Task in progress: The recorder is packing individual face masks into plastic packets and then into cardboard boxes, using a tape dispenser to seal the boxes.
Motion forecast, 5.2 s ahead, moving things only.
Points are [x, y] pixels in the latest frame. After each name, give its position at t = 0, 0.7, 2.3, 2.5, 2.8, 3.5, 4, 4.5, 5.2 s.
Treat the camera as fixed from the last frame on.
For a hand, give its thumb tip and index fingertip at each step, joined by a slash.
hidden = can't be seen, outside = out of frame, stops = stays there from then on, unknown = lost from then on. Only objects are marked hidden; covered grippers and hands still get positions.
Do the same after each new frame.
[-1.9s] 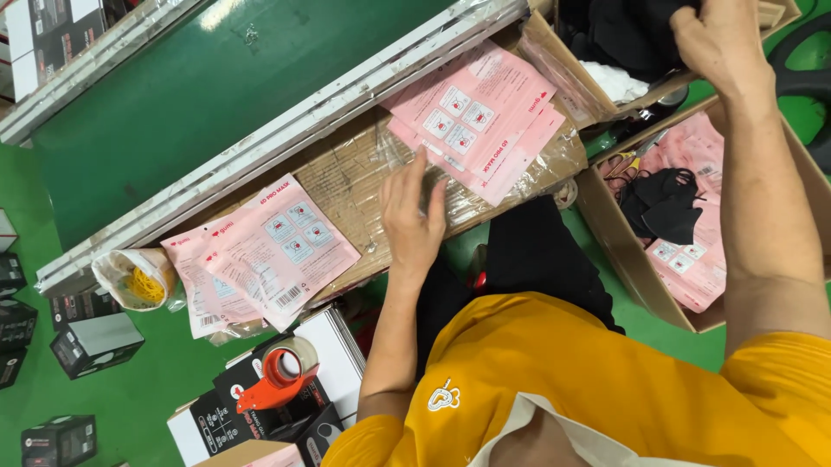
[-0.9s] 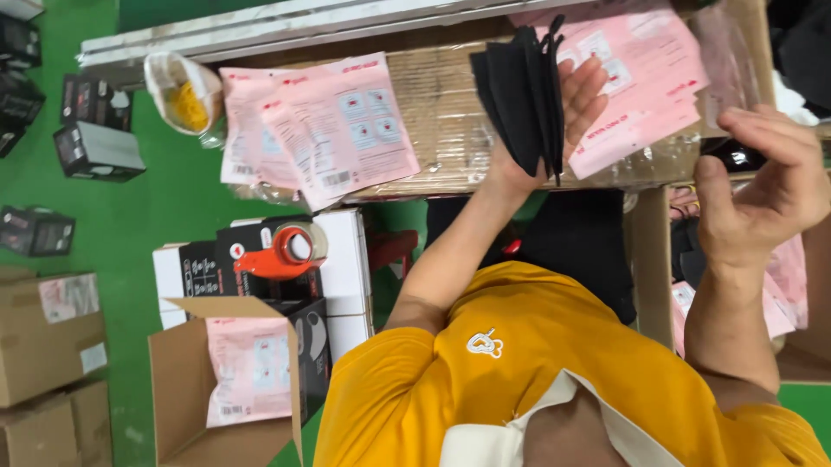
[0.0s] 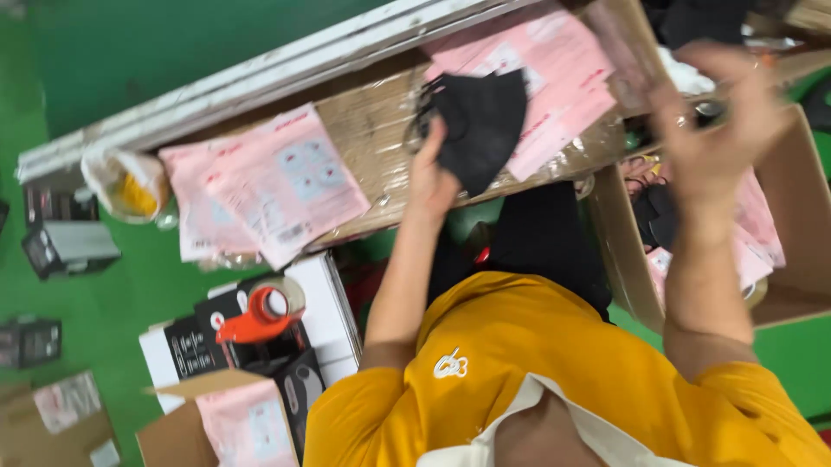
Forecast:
stack of black face masks: [478, 127] [450, 150] [487, 157] [479, 151] [500, 140] [433, 179] [432, 183] [562, 113] [613, 98]
pink plastic mask packet: [535, 58] [535, 58] [535, 58] [535, 58] [535, 58] [535, 58] [535, 58] [535, 58] [504, 77]
left hand: [437, 121]/[456, 102] [434, 163]/[421, 132] [473, 166]/[455, 128] [461, 159]/[446, 123] [441, 156]/[457, 127] [437, 193]/[387, 144] [442, 197]/[409, 140] [520, 112]/[511, 79] [553, 99]/[552, 92]
right hand: [677, 93]/[699, 62] outside [657, 36]/[680, 11] [701, 25]/[720, 8] [543, 106]/[552, 85] [444, 183]/[433, 138] [428, 190]/[428, 118] [562, 133]/[589, 95] [593, 131]/[609, 99]

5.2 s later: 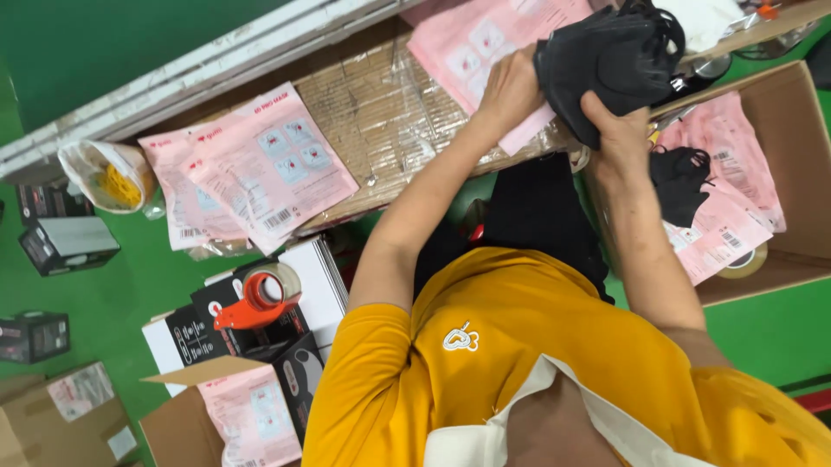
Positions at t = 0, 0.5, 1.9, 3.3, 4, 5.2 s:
stack of black face masks: [608, 67] [536, 82] hidden hidden hidden hidden
pink plastic mask packet: [487, 49] [517, 81] [390, 144] [275, 164] stops
stack of black face masks: hidden hidden hidden outside [435, 147] [445, 127]
left hand: [545, 71]/[544, 63] [524, 76]/[492, 15] [359, 138]/[364, 137] [366, 126]/[290, 74] [437, 173]/[375, 117] [359, 165]/[398, 121]
right hand: [586, 104]/[604, 69] [560, 96]/[560, 59] [443, 165]/[458, 42] outside [448, 161]/[439, 68] [474, 102]/[469, 74]

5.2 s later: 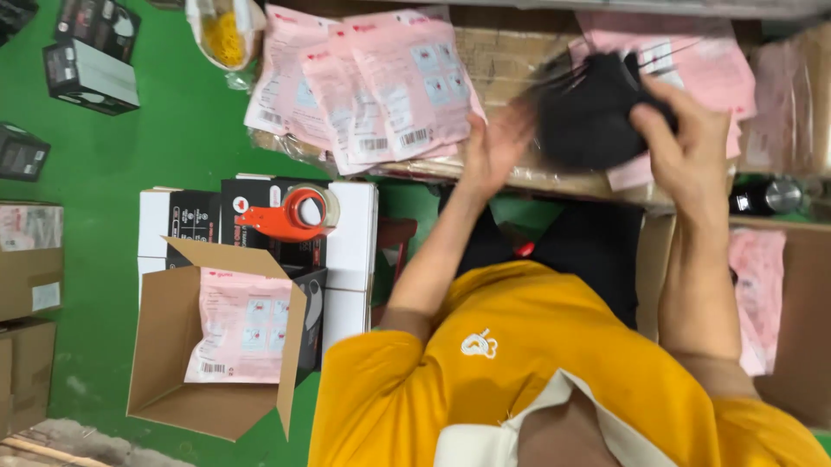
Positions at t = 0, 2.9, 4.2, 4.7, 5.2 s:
stack of black face masks: [597, 114] [535, 85] stops
left hand: [469, 118]/[515, 96] outside unknown
right hand: [640, 103]/[648, 75] outside outside unknown

